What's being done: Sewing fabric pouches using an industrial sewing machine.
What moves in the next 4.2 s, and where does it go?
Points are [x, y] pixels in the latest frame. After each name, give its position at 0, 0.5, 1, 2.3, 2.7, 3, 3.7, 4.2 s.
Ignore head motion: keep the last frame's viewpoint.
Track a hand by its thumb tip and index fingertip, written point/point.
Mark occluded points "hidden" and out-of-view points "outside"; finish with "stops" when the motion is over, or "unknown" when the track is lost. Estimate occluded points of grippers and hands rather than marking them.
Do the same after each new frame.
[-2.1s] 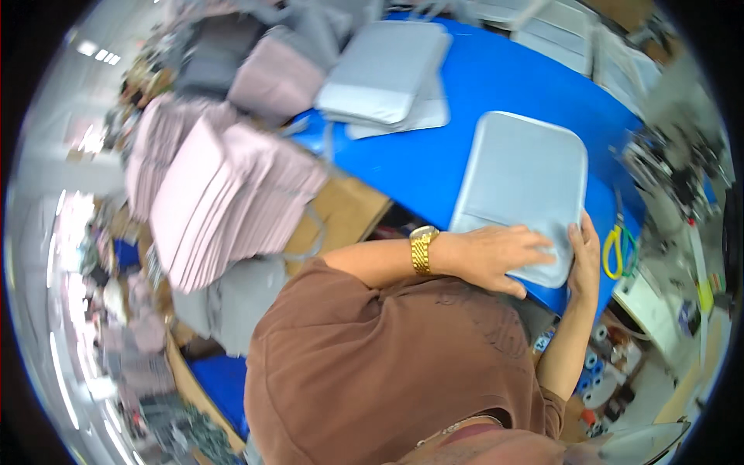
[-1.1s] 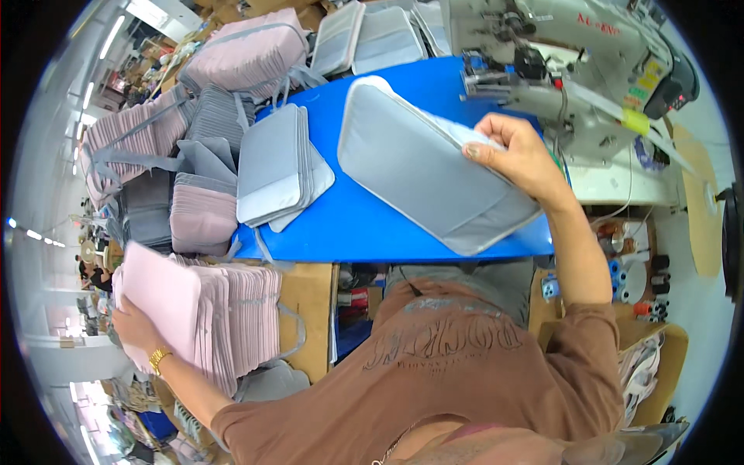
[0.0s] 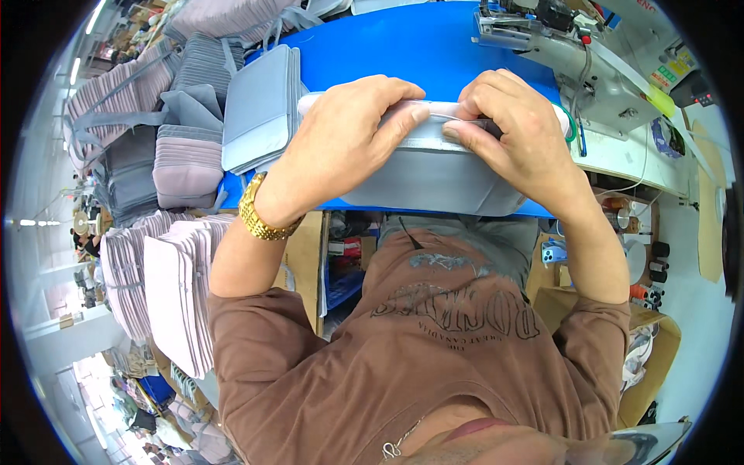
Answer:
grey fabric pouch: [430, 163] [432, 167] [439, 167] [453, 129] [466, 96] [460, 89] [439, 56] [440, 30]
pink fabric panel: [436, 109] [309, 106] [306, 103] [551, 137] [550, 103] [541, 100] [499, 57] [509, 49]
left hand: [417, 112]/[415, 95] [407, 128]/[405, 117] [390, 133]/[389, 124] [438, 56]/[434, 51] [456, 29]/[455, 24] [452, 16]/[456, 4] outside [481, 74]/[472, 67]
right hand: [452, 131]/[475, 121] [476, 141]/[496, 132] [509, 154]/[522, 152] [478, 94]/[474, 93] [489, 66]/[476, 58] [491, 53]/[480, 47] [485, 46]/[479, 45] [516, 65]/[510, 66]

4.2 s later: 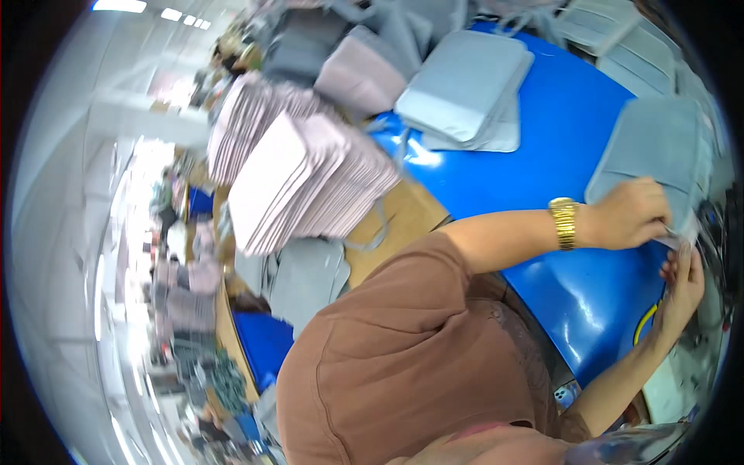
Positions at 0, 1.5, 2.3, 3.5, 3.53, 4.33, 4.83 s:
grey fabric pouch: [653, 157] [653, 152] [610, 240] [652, 151] [650, 148] [669, 161] [655, 153]
pink fabric panel: [686, 235] [664, 206] [625, 272] [661, 221] [661, 217] [666, 203] [664, 210]
left hand: [653, 232]/[653, 220] [657, 215]/[670, 216] [674, 212]/[676, 201] [666, 217]/[671, 205] [669, 210]/[673, 201] [649, 184]/[683, 192] [644, 210]/[668, 215]
right hand: [679, 243]/[675, 235] [633, 192]/[618, 198] [658, 209]/[646, 228] [657, 218]/[638, 227] [658, 213]/[641, 222] [663, 198]/[644, 219] [638, 198]/[621, 204]

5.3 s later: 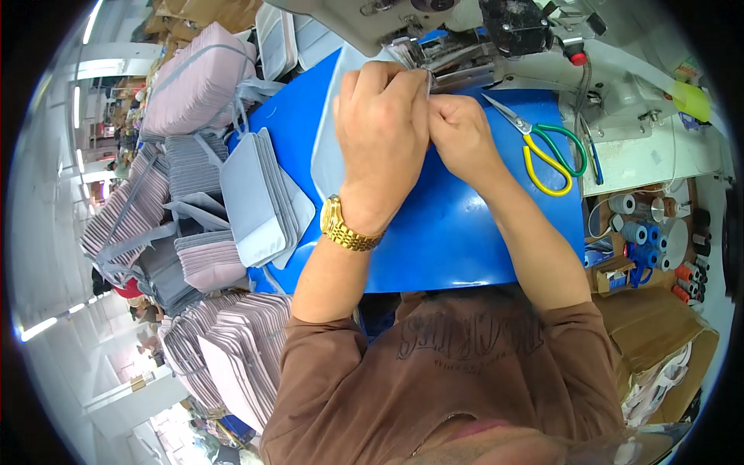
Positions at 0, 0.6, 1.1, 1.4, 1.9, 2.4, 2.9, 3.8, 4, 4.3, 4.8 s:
grey fabric pouch: [337, 122] [436, 203] [421, 163] [411, 146] [392, 102] [377, 61] [374, 88] [367, 83] [374, 82] [356, 72] [332, 128]
pink fabric panel: [428, 84] [492, 224] [487, 217] [480, 199] [454, 173] [430, 135] [434, 97] [433, 107] [432, 106] [426, 89] [411, 210]
left hand: [425, 91]/[423, 76] [456, 180]/[440, 133] [449, 281]/[473, 258] [448, 254]/[467, 230] [434, 166]/[445, 144] [422, 102]/[425, 81] [404, 140]/[389, 112] [402, 147]/[417, 110] [410, 139]/[424, 109] [417, 100]/[425, 82] [425, 84]/[421, 76]
right hand: [414, 107]/[419, 132] [441, 122]/[446, 119] [443, 118]/[429, 89] [452, 138]/[447, 117] [433, 110]/[421, 98] [438, 102]/[427, 100] [414, 145]/[398, 135] [405, 136]/[406, 159] [403, 133]/[401, 162] [401, 120]/[409, 146] [418, 106]/[416, 129]

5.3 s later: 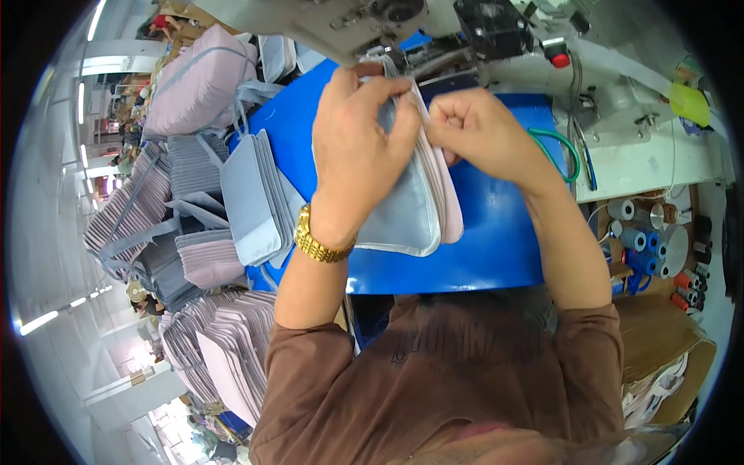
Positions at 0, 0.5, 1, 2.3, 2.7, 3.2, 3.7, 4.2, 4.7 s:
grey fabric pouch: [395, 192] [377, 127] [357, 102] [359, 94] [355, 101] [327, 120] [362, 182] [417, 213] [411, 197]
pink fabric panel: [446, 192] [447, 163] [424, 118] [423, 113] [420, 109] [418, 90] hidden hidden hidden
left hand: [405, 98]/[402, 84] [434, 194]/[423, 156] [418, 135]/[415, 117] [381, 149]/[396, 107] [394, 148]/[411, 120] [409, 102]/[413, 87] [413, 95]/[407, 82] [408, 104]/[406, 85] [389, 65]/[390, 61]
right hand: [425, 130]/[445, 144] [428, 197]/[445, 208] [414, 139]/[421, 161] [391, 146]/[388, 170] [393, 142]/[401, 161] [399, 118]/[411, 136] [412, 111]/[418, 133] [425, 103]/[444, 121] [410, 131]/[443, 151]

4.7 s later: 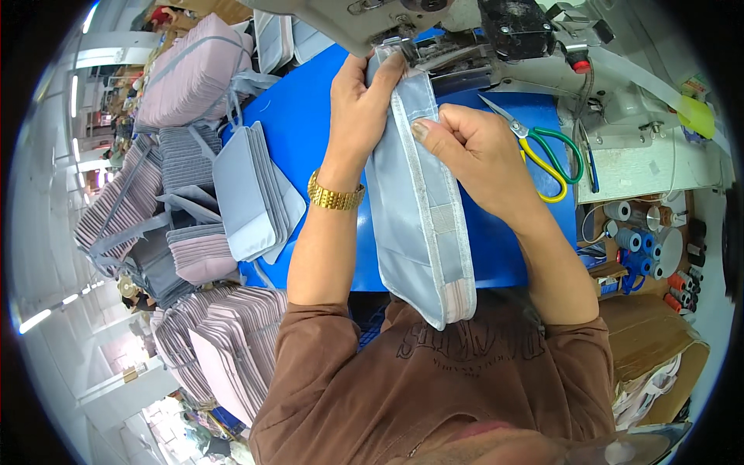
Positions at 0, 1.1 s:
grey fabric pouch: [416, 195] [422, 170]
left hand: [398, 58]/[398, 54] [435, 147]/[417, 167]
right hand: [419, 128]/[450, 149] [444, 161]/[474, 179]

